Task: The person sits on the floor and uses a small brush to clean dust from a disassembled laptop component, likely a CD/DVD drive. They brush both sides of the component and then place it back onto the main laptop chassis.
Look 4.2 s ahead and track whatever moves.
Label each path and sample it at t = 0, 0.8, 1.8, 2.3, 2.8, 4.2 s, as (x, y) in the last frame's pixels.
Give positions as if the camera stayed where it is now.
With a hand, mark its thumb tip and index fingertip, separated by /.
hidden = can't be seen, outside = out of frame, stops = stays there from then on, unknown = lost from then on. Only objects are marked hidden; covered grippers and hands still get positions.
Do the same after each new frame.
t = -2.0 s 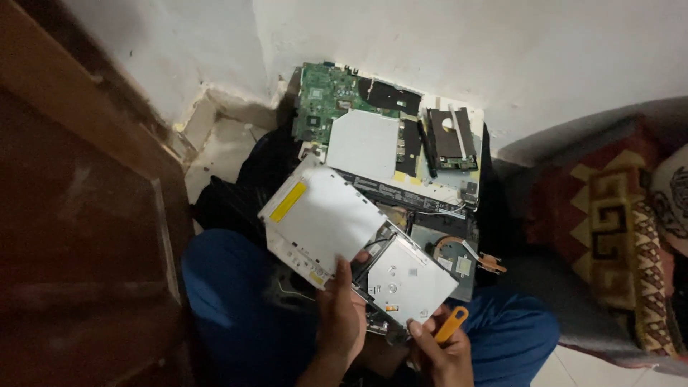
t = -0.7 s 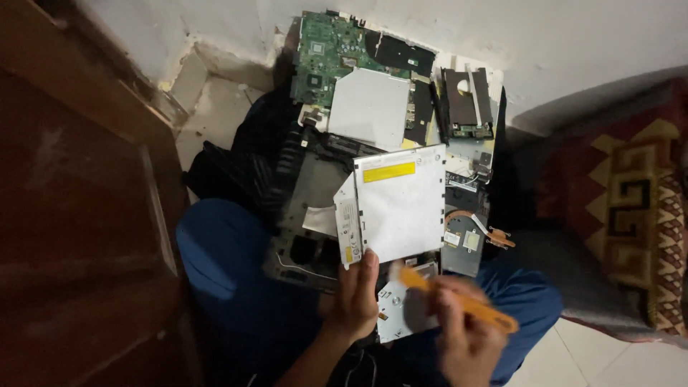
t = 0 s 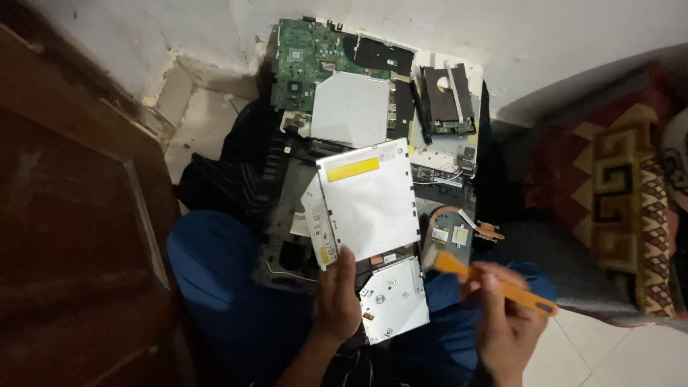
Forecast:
silver optical drive with yellow label: (374, 236) (343, 227) (332, 224) (286, 215) (284, 209) (350, 232)
small orange-handled brush: (489, 282) (462, 290) (427, 297) (403, 332) (407, 338) (496, 288)
left hand: (346, 254)/(345, 233) (324, 251)/(320, 225) (316, 250)/(319, 223) (273, 254)/(286, 240) (272, 246)/(247, 226) (328, 256)/(330, 239)
right hand: (489, 279)/(479, 270) (456, 281)/(442, 280) (415, 291)/(408, 282) (389, 328)/(383, 321) (398, 330)/(397, 331) (495, 280)/(495, 262)

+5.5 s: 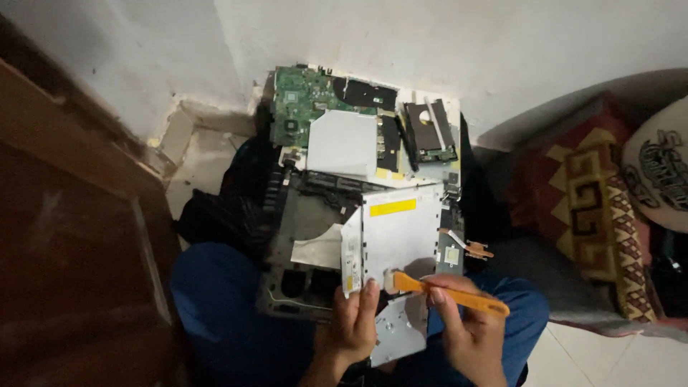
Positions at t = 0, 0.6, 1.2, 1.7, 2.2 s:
silver optical drive with yellow label: (396, 267) (425, 264) (416, 278) (408, 278) (398, 272)
small orange-handled brush: (447, 293) (455, 286) (500, 245) (479, 234) (461, 245)
left hand: (370, 287)/(369, 277) (401, 294)/(399, 287) (398, 292)/(396, 285) (387, 292)/(391, 290) (377, 282)/(378, 259)
right hand: (436, 291)/(428, 282) (435, 285)/(427, 279) (486, 234)/(472, 244) (467, 232)/(453, 230) (454, 238)/(441, 245)

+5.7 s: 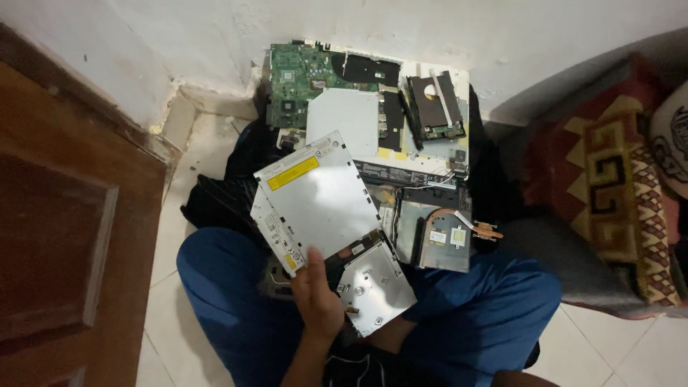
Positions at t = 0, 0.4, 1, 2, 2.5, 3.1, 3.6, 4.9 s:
silver optical drive with yellow label: (331, 231) (323, 228) (339, 240) (368, 241) (365, 241) (364, 240) (348, 234) (320, 236)
small orange-handled brush: hidden (491, 289) (449, 288) (475, 278) (463, 275) (472, 268) (543, 301) (443, 289)
left hand: (313, 254)/(343, 252) (298, 248)/(327, 229) (374, 295)/(379, 293) (354, 275)/(328, 243) (363, 267)/(330, 234) (356, 263)/(328, 229) (347, 261)/(314, 232) (329, 262)/(299, 243)
right hand: (606, 318)/(627, 321) (519, 270)/(476, 280) (428, 281)/(419, 258) (448, 267)/(448, 275) (431, 267)/(444, 292) (437, 264)/(441, 277) (594, 294)/(523, 267) (438, 286)/(429, 277)

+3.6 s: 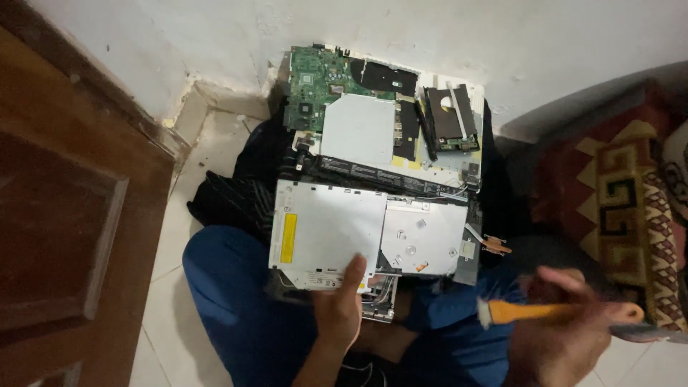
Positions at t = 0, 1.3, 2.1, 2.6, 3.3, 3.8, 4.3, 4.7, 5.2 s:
silver optical drive with yellow label: (363, 236) (336, 238) (338, 242) (369, 249) (341, 244) (343, 239) (365, 249) (368, 245) (400, 250)
small orange-handled brush: (559, 313) (459, 297) (489, 291) (481, 248) (498, 260) (505, 298) (528, 291) (539, 287) (499, 287)
left hand: (363, 263)/(329, 233) (344, 264)/(312, 244) (346, 265)/(313, 244) (368, 277)/(356, 260) (344, 268)/(324, 250) (344, 266)/(321, 247) (367, 276)/(344, 254) (364, 270)/(340, 242) (373, 284)/(365, 249)
right hand: (612, 308)/(538, 278) (455, 293)/(445, 284) (477, 283)/(467, 274) (476, 241)/(467, 231) (493, 255)/(480, 256) (502, 290)/(486, 288) (517, 282)/(504, 277) (528, 276)/(504, 284) (468, 276)/(467, 283)

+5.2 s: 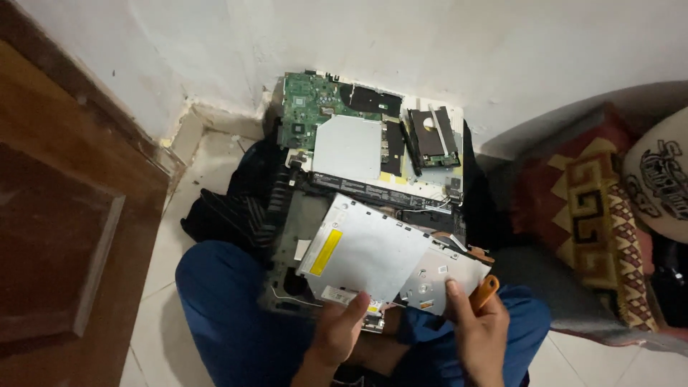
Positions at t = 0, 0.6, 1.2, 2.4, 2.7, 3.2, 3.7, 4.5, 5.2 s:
silver optical drive with yellow label: (389, 260) (398, 258) (387, 250) (385, 238) (387, 242) (383, 240) (367, 245) (385, 257) (375, 256)
small orange-handled brush: (483, 293) (472, 304) (462, 297) (365, 291) (359, 308) (354, 297) (401, 336) (409, 269) (408, 244)
left hand: (364, 293)/(355, 260) (392, 286)/(374, 256) (383, 279)/(375, 255) (382, 279)/(378, 293) (372, 293)/(377, 286) (361, 293)/(364, 277) (352, 278)/(347, 248) (368, 292)/(373, 272) (363, 286)/(367, 264)
right hand: (453, 284)/(454, 291) (443, 293)/(455, 323) (459, 291)/(449, 281) (355, 293)/(349, 285) (355, 325)/(341, 295) (352, 316)/(335, 286) (387, 338)/(377, 321) (401, 264)/(391, 259) (395, 247)/(384, 238)

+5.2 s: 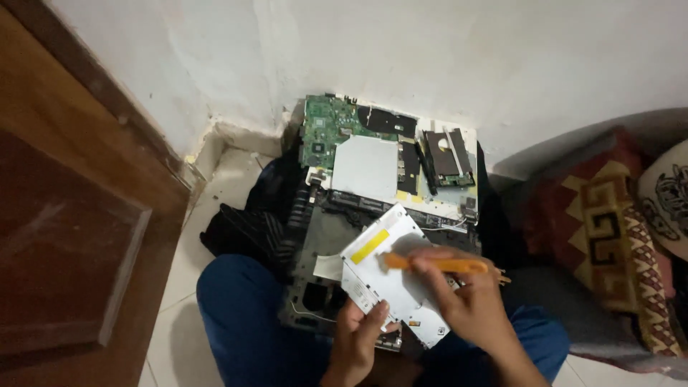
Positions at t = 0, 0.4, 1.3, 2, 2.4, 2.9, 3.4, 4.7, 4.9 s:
silver optical drive with yellow label: (396, 274) (394, 277) (380, 269) (288, 252) (324, 246) (349, 247) (337, 256) stops
small orange-handled brush: (433, 263) (461, 257) (480, 313) (396, 312) (421, 302) (439, 282) (503, 235) (431, 198) (431, 198)
thin black plastic strip: (426, 168) (426, 168) (426, 168) (426, 168) (426, 168) (426, 168) (426, 168) (421, 154) (443, 168)
left hand: (384, 305)/(387, 282) (379, 307)/(377, 285) (367, 291)/(352, 267) (276, 277)/(263, 261) (315, 268)/(303, 255) (353, 271)/(356, 279) (321, 287)/(352, 289) (391, 269)/(387, 245) (389, 276)/(377, 234)
right hand: (421, 266)/(409, 257) (448, 253)/(440, 247) (473, 310)/(459, 300) (387, 311)/(373, 309) (412, 299)/(400, 304) (427, 281)/(420, 291) (490, 232)/(489, 243) (423, 174)/(432, 179) (461, 175)/(460, 177)

